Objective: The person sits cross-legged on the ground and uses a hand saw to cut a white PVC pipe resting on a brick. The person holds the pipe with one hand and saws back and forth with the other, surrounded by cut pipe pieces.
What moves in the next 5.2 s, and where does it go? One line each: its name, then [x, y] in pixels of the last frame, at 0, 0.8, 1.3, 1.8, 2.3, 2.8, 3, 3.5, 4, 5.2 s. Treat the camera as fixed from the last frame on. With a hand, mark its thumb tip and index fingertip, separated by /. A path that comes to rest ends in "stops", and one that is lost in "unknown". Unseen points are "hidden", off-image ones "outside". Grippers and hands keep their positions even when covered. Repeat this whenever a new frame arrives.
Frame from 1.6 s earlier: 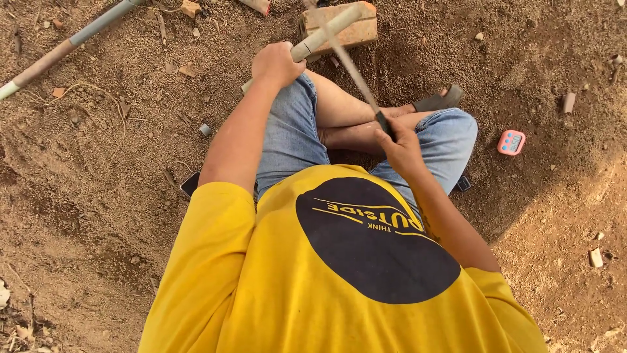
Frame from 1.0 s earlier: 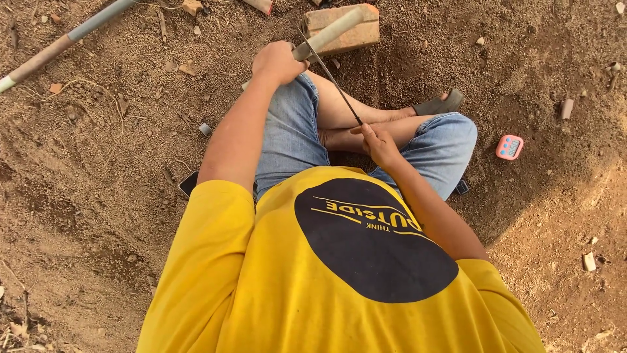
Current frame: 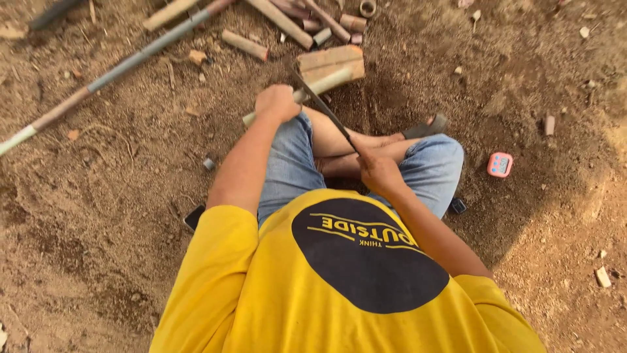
white PVC pipe: [299, 96] [287, 83] [287, 85] [286, 77] [286, 82] [288, 90] [291, 98] [292, 93] [292, 88] [281, 86]
hand saw with black handle: [333, 119] [312, 100] [306, 95] [324, 108] [327, 116] [322, 116] [316, 113] [328, 118] [326, 119] [319, 113]
left hand: [293, 105]/[287, 105] [284, 98]/[275, 95] [282, 98]/[276, 96] [285, 93]/[275, 89] [280, 96]/[273, 95] [283, 103]/[277, 103] [285, 106]/[279, 105] [286, 106]/[280, 105] [288, 104]/[282, 101] [280, 99]/[274, 98]
right hand: [360, 159]/[351, 136] [348, 148]/[334, 121] [335, 138]/[323, 111] [356, 152]/[350, 124] [356, 157]/[347, 128] [356, 164]/[346, 136] [347, 155]/[337, 131] [368, 171]/[357, 143] [357, 173]/[353, 142] [351, 168]/[347, 137]

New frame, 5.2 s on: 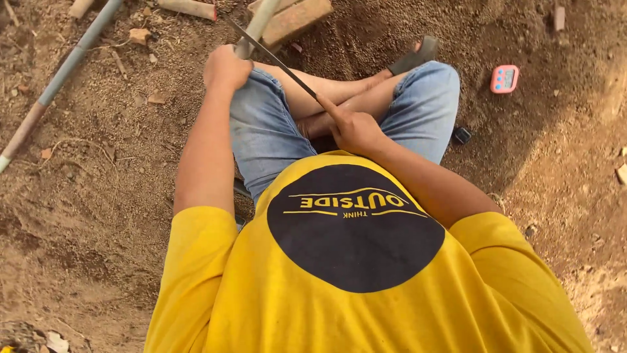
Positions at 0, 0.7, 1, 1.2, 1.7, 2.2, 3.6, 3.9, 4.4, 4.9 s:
white PVC pipe: [245, 47] [245, 48] [248, 49] [253, 52] [258, 52] [260, 57] [255, 53] [260, 66] [256, 54] [258, 57]
hand saw with black handle: [287, 72] [292, 76] [289, 68] [290, 72] [272, 56] [270, 59] [273, 61] [298, 84] [300, 86] [278, 63]
left hand: [246, 63]/[241, 63] [244, 63]/[238, 64] [248, 62]/[241, 64] [247, 69]/[244, 66] [252, 69]/[247, 66] [252, 74]/[250, 70] [249, 72]/[247, 70] [255, 80]/[249, 76] [252, 72]/[252, 73] [253, 72]/[250, 72]
right hand: [335, 126]/[323, 93] [344, 131]/[331, 99] [341, 123]/[328, 91] [339, 125]/[327, 97] [318, 107]/[302, 75] [312, 107]/[295, 76] [324, 115]/[304, 81] [345, 129]/[328, 100] [349, 133]/[332, 107] [331, 118]/[312, 90]

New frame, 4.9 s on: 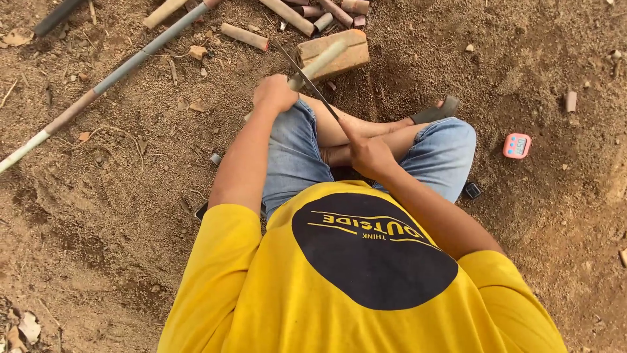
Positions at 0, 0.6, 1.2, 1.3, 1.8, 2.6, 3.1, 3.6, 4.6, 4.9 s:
hand saw with black handle: [315, 89] [317, 92] [314, 88] [322, 98] [314, 87] [329, 102] [334, 106] [323, 92] [335, 102] [340, 112]
right hand: [355, 145]/[342, 118] [358, 143]/[344, 118] [359, 147]/[348, 116] [366, 155]/[357, 129] [355, 144]/[346, 113] [365, 151]/[357, 127] [372, 155]/[363, 130] [363, 144]/[354, 118] [372, 153]/[363, 126] [381, 161]/[370, 135]

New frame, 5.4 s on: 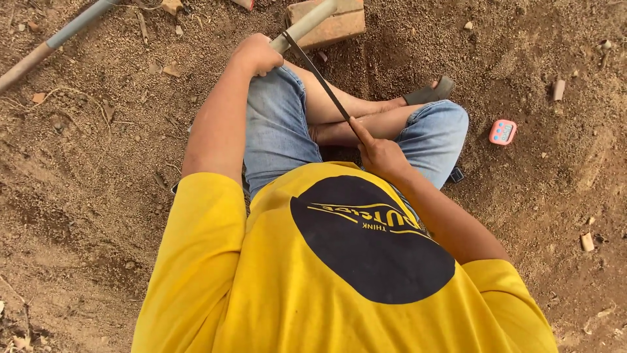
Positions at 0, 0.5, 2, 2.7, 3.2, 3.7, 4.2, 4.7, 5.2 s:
white PVC pipe: [280, 43] [293, 50] [276, 42] [285, 50] [282, 47] [286, 50] [286, 56] [282, 53] [273, 49]
hand saw with black handle: [327, 88] [316, 65] [325, 76] [328, 89] [307, 61] [302, 56] [308, 66] [319, 84] [318, 90]
right hand: [363, 147]/[355, 117] [348, 129]/[338, 94] [367, 137]/[354, 104] [366, 143]/[358, 117] [348, 124]/[337, 93] [335, 116]/[326, 84] [339, 125]/[331, 93] [353, 140]/[348, 113] [346, 134]/[347, 117]

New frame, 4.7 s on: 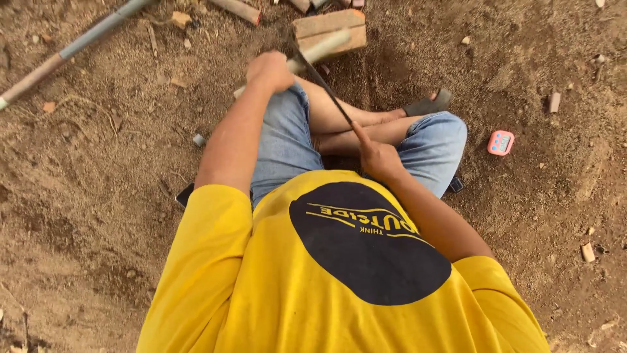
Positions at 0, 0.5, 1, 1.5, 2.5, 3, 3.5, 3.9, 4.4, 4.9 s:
hand saw with black handle: [330, 93] [328, 99] [315, 80] [305, 76] [327, 103] [332, 107] [323, 94] [303, 78] [314, 90] [316, 94]
right hand: [362, 148]/[357, 121] [355, 142]/[357, 125] [344, 130]/[347, 120] [333, 121]/[335, 114] [356, 140]/[358, 134] [363, 145]/[363, 142] [354, 139]/[356, 134] [328, 121]/[333, 120] [345, 135]/[345, 126] [342, 137]/[349, 136]

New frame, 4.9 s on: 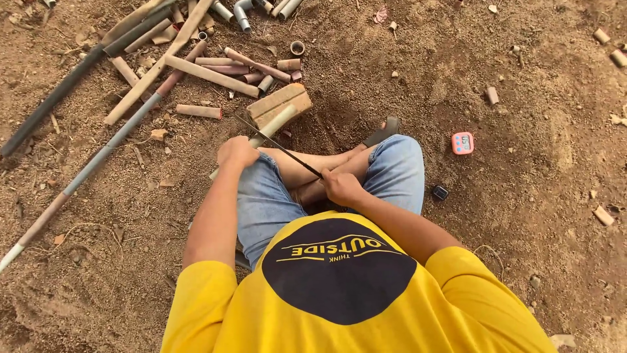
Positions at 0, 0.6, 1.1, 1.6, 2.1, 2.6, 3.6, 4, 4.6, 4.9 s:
hand saw with black handle: [287, 153] [301, 158] [303, 160] [300, 153] [303, 153] [307, 153] [304, 149] [297, 149] [279, 141] [278, 141]
left hand: [256, 152]/[247, 150] [252, 151]/[244, 145] [254, 154]/[250, 153] [263, 149]/[255, 149] [262, 146]/[255, 147] [257, 148]/[255, 148] [262, 139]/[255, 147] [264, 139]/[256, 149] [268, 146]/[256, 149] [261, 152]/[257, 150]
right hand: [321, 182]/[327, 179] [336, 187]/[340, 183] [334, 187]/[339, 182] [334, 175]/[331, 185] [340, 172]/[334, 178] [347, 171]/[339, 173] [343, 180]/[336, 171] [342, 184]/[325, 164] [326, 181]/[306, 156] [321, 181]/[306, 156]

